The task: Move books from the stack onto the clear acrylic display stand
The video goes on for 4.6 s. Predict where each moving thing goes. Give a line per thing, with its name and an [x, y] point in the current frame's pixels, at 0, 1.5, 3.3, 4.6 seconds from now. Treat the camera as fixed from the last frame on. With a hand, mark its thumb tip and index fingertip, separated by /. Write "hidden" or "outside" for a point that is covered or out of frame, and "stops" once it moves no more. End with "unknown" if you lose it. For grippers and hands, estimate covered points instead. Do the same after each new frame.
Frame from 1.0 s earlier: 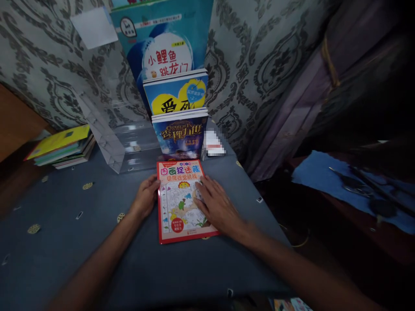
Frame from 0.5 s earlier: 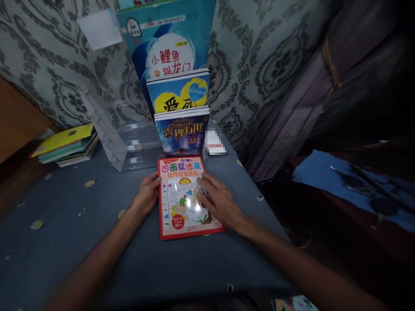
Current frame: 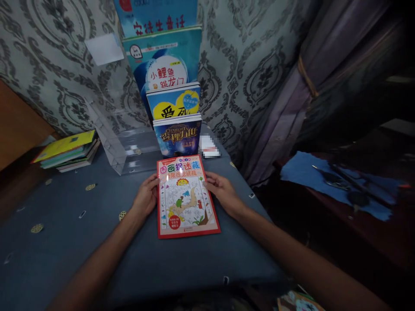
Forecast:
red-bordered picture puzzle book: [185, 195] [181, 208] [139, 203] [155, 183]
left hand: [163, 180]/[162, 175] [166, 175]/[167, 176] [153, 211]/[153, 212] [161, 190]/[153, 187]
right hand: [200, 182]/[197, 173] [201, 187]/[194, 187] [185, 204]/[179, 191] [190, 200]/[182, 190]

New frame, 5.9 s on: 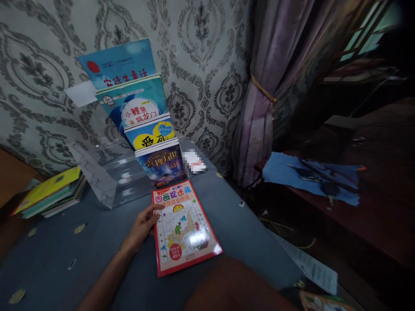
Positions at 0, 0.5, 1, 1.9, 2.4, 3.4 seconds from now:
red-bordered picture puzzle book: [182, 225] [181, 225] [181, 225] [182, 227] [166, 229] [110, 199]
left hand: [165, 214]/[162, 209] [163, 215]/[162, 210] [161, 218]/[161, 208] [160, 214]/[154, 201] [143, 215]/[145, 200] [100, 201]/[97, 195]

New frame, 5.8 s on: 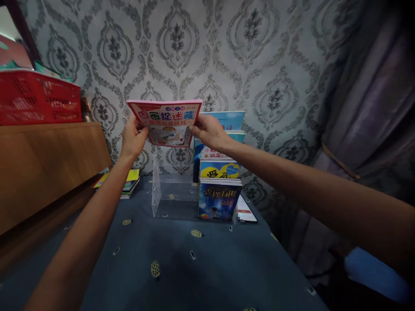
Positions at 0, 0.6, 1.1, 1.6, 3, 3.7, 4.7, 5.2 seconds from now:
red-bordered picture puzzle book: [168, 123] [168, 129] [172, 136] [173, 140] stops
left hand: [150, 128]/[149, 114] [153, 137]/[154, 125] [163, 133]/[159, 127] [161, 136]/[162, 133] [161, 136]/[162, 138] [160, 138]/[162, 139] [160, 139]/[160, 138] unknown

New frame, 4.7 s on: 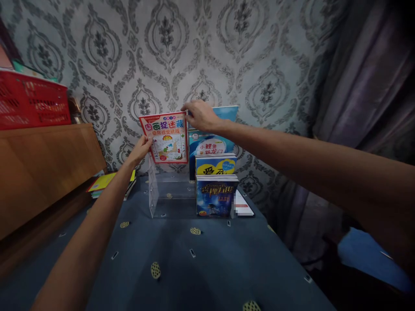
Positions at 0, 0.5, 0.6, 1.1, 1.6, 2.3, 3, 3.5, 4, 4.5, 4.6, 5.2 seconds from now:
thin yellow book: [106, 181] [106, 181] [106, 181] [106, 181] [106, 181] [116, 177] [117, 181] [114, 198] [118, 229] [122, 236] [127, 241] [189, 257]
right hand: [187, 115]/[180, 112] [186, 113]/[180, 111] [187, 114]/[181, 111] [187, 122]/[181, 122] [165, 221]/[156, 222] [167, 255]/[159, 256] [167, 255]/[159, 254] [166, 254]/[158, 255] [165, 256]/[157, 256] [168, 248]/[159, 245] [170, 247]/[161, 241] [206, 238]/[200, 232]

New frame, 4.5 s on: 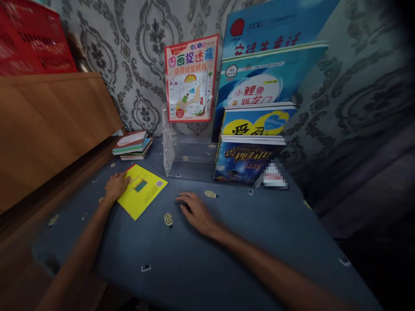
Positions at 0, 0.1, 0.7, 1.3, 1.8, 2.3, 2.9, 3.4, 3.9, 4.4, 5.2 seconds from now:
thin yellow book: [139, 189] [143, 194] [200, 219] [234, 223] [230, 219] [232, 220] [234, 222] [235, 222] [242, 223] [249, 226] [242, 217]
left hand: [128, 177]/[126, 173] [131, 180]/[128, 175] [168, 206]/[164, 202] [195, 201]/[196, 195] [193, 199]/[195, 194] [198, 203]/[201, 193] [212, 205]/[217, 198] [213, 206]/[219, 197] [225, 209]/[226, 199] [255, 232]/[264, 225] [259, 263]/[272, 251]
right hand: [181, 205]/[173, 201] [183, 204]/[175, 198] [223, 203]/[216, 195] [237, 200]/[229, 198] [227, 206]/[220, 201] [222, 211]/[214, 203] [220, 215]/[213, 203] [235, 213]/[230, 204] [257, 204]/[246, 200] stops

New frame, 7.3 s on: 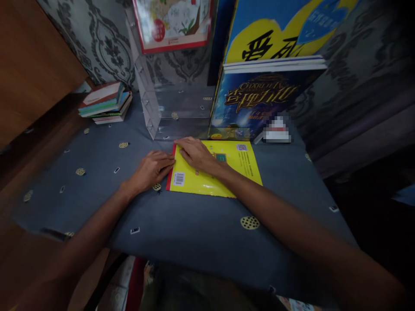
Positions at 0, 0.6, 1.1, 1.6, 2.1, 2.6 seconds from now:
left hand: [174, 166]/[180, 163] [165, 199]/[176, 192] [165, 199]/[170, 200] [168, 201]/[178, 193] [201, 197]/[202, 183] [204, 189]/[223, 181]
right hand: [181, 149]/[172, 144] [180, 150]/[172, 147] [156, 186]/[155, 173] [207, 187]/[202, 173] [237, 186]/[224, 174] [249, 181]/[233, 173]

